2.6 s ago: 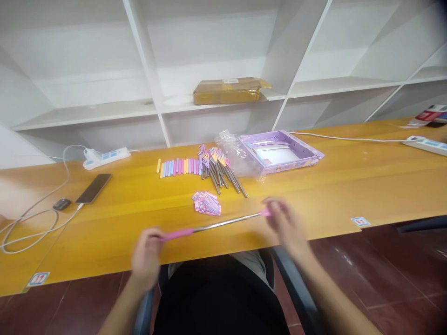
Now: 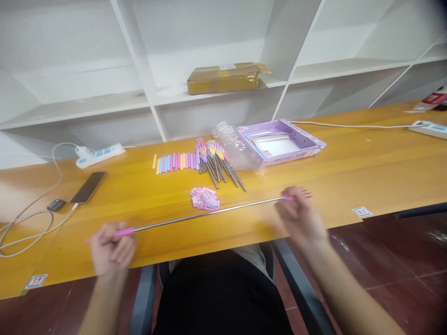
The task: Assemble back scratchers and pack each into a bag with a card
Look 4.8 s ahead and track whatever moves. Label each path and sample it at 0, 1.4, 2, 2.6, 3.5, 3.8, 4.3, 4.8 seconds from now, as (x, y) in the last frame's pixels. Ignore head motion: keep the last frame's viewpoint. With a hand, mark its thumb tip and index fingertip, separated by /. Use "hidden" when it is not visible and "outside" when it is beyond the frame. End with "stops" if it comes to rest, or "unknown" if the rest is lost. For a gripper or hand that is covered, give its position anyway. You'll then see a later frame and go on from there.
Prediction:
pink telescopic back scratcher: (206, 214) (231, 216) (220, 224) (210, 221) (241, 219) (241, 218) (239, 213) (228, 209)
left hand: (115, 226)/(112, 247) (119, 233)/(114, 241) (196, 225)/(191, 231) (196, 226)/(199, 224) (118, 242)/(121, 239) (126, 239)/(129, 233) (129, 236)/(134, 231) (153, 232)/(158, 229)
right hand: (290, 186)/(290, 202) (339, 185)/(341, 189) (244, 216)/(237, 219) (230, 208)/(228, 213) (362, 190)/(365, 194) (351, 193)/(354, 193) (337, 188)/(335, 189) (301, 177)/(296, 183)

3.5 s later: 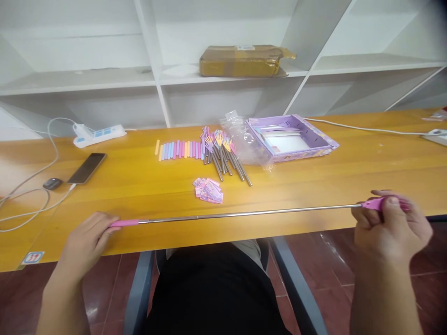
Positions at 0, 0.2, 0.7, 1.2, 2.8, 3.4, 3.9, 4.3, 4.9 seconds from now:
pink telescopic back scratcher: (248, 213) (247, 211) (245, 207) (234, 201) (193, 190) (184, 187) (206, 198) (246, 193) (226, 211)
clear plastic bag: hidden hidden hidden hidden (239, 137) (245, 137) (202, 213) (214, 250) (194, 199)
left hand: (118, 226)/(121, 223) (126, 223)/(129, 217) (129, 220)/(134, 215) (155, 218)/(159, 216) (187, 208)/(188, 216) (188, 208)/(193, 200) (207, 218)/(208, 224) (196, 209)/(194, 229) (205, 218)/(201, 217)
right hand: (380, 194)/(382, 198) (366, 196)/(369, 196) (350, 190)/(347, 191) (315, 175)/(307, 181) (243, 150)/(250, 145) (250, 156)/(242, 155) (218, 200)/(217, 197) (245, 184)/(239, 196) (212, 227)/(215, 225)

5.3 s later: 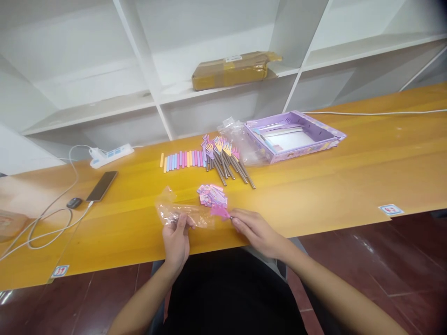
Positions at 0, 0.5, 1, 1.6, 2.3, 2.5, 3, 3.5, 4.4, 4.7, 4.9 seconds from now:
pink telescopic back scratcher: (230, 217) (224, 217) (223, 222) (201, 221) (188, 219) (191, 209) (189, 210) (196, 209) (214, 228) (225, 256) (223, 281)
clear plastic bag: (183, 214) (182, 212) (187, 218) (180, 214) (174, 209) (187, 203) (186, 206) (192, 204) (209, 218) (224, 256) (220, 274)
left hand: (185, 213)/(184, 221) (184, 213)/(184, 217) (202, 222)/(200, 217) (202, 221)/(200, 222) (209, 224)/(210, 227) (219, 231)/(219, 235) (208, 222)/(207, 223) (213, 230)/(216, 237) (223, 258)/(228, 250) (226, 268)/(220, 272) (205, 223)/(205, 226)
right hand: (232, 219)/(224, 224) (232, 218)/(219, 208) (232, 222)/(217, 207) (220, 227)/(226, 229) (222, 234)/(224, 237) (216, 238)/(227, 236) (222, 241)/(219, 240) (222, 238)/(222, 237) (221, 237)/(230, 238) (218, 247)/(223, 252) (215, 277)/(229, 284)

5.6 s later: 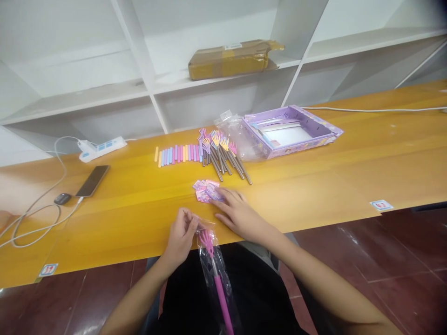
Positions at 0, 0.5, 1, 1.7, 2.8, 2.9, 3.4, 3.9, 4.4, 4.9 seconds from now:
pink telescopic back scratcher: (217, 279) (219, 275) (219, 269) (217, 260) (220, 252) (220, 252) (219, 252) (221, 252) (219, 251) (218, 256)
clear plastic bag: (216, 274) (219, 272) (218, 266) (217, 259) (219, 252) (219, 252) (219, 252) (220, 251) (218, 250) (218, 256)
pink and purple printed card: (216, 195) (218, 194) (221, 195) (218, 195) (213, 197) (211, 200) (210, 202) (210, 207) (208, 205) (208, 212)
left hand: (196, 215)/(192, 222) (205, 222)/(209, 211) (204, 223)/(209, 206) (204, 224)/(201, 199) (201, 229)/(204, 198) (201, 230)/(203, 199) (202, 231)/(202, 197) (204, 230)/(205, 195) (207, 221)/(198, 192) (202, 212)/(206, 217)
right hand: (217, 214)/(211, 203) (223, 206)/(216, 203) (226, 201)/(224, 191) (228, 195)/(226, 197) (224, 196)/(211, 190) (225, 197)/(209, 193) (220, 201)/(209, 195) (220, 205)/(211, 203) (217, 205)/(210, 202) (210, 214)/(209, 207)

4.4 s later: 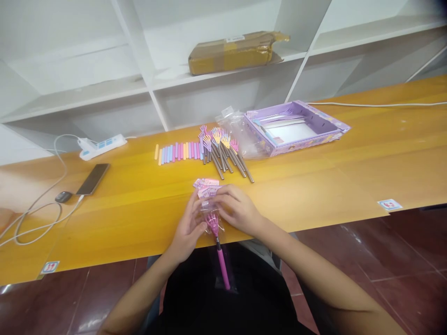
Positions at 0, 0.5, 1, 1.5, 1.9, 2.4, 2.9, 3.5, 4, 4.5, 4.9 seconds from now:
pink telescopic back scratcher: (219, 251) (218, 255) (217, 265) (257, 161) (261, 133) (265, 131) stops
clear plastic bag: (219, 249) (218, 255) (217, 265) (257, 163) (261, 133) (264, 130) stops
pink and purple printed card: (208, 204) (208, 211) (206, 229) (268, 92) (250, 115) (251, 111) stops
yellow handle sleeve: (156, 152) (156, 152) (156, 152) (156, 152) (156, 152) (156, 152) (156, 152) (154, 151) (150, 162) (156, 179) (186, 208)
metal scratcher rod with yellow claw: hidden hidden hidden hidden hidden hidden hidden hidden (228, 155) (228, 147) (245, 182)
left hand: (208, 221)/(198, 190) (202, 211)/(206, 215) (212, 231)/(206, 227) (195, 228)/(202, 216) (203, 227)/(211, 220) (208, 230)/(215, 226) (167, 192)/(170, 191) (153, 158)/(157, 155) (149, 168)/(147, 167) (151, 184)/(151, 192) (179, 216)/(183, 215)
right hand: (217, 204)/(210, 201) (210, 213)/(209, 206) (218, 257)/(217, 251) (259, 175)/(253, 177) (267, 132)/(266, 131) (274, 127)/(266, 128) (242, 150)/(246, 156) (226, 155)/(232, 153) (217, 158)/(225, 158) (224, 150)/(226, 154) (234, 185)/(233, 193)

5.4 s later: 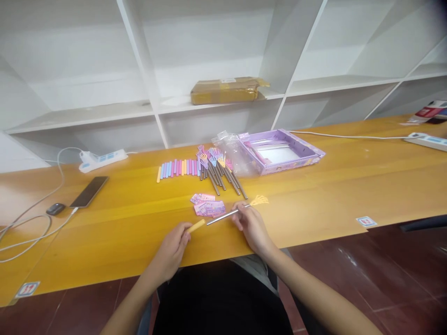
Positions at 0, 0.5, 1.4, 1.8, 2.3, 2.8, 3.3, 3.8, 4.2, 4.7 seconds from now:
yellow handle sleeve: (196, 226) (200, 231) (195, 229) (196, 232) (192, 227) (187, 232) stops
metal scratcher rod with yellow claw: (237, 211) (243, 217) (242, 220) (241, 220) (235, 214) (233, 217) (231, 221) (228, 223) (227, 226) (217, 229)
left hand: (190, 232)/(195, 232) (192, 235)/(197, 235) (187, 233)/(198, 230) (188, 236)/(199, 231) (186, 231)/(191, 227) (189, 235)/(188, 231) (188, 235)/(186, 233) stops
right hand: (239, 202)/(234, 210) (245, 211)/(239, 218) (241, 219)/(232, 224) (241, 218)/(233, 223) (265, 199)/(263, 211) (260, 200)/(260, 211) (261, 204)/(255, 208) (251, 212)/(246, 207) (249, 215)/(243, 210) (232, 220)/(228, 213)

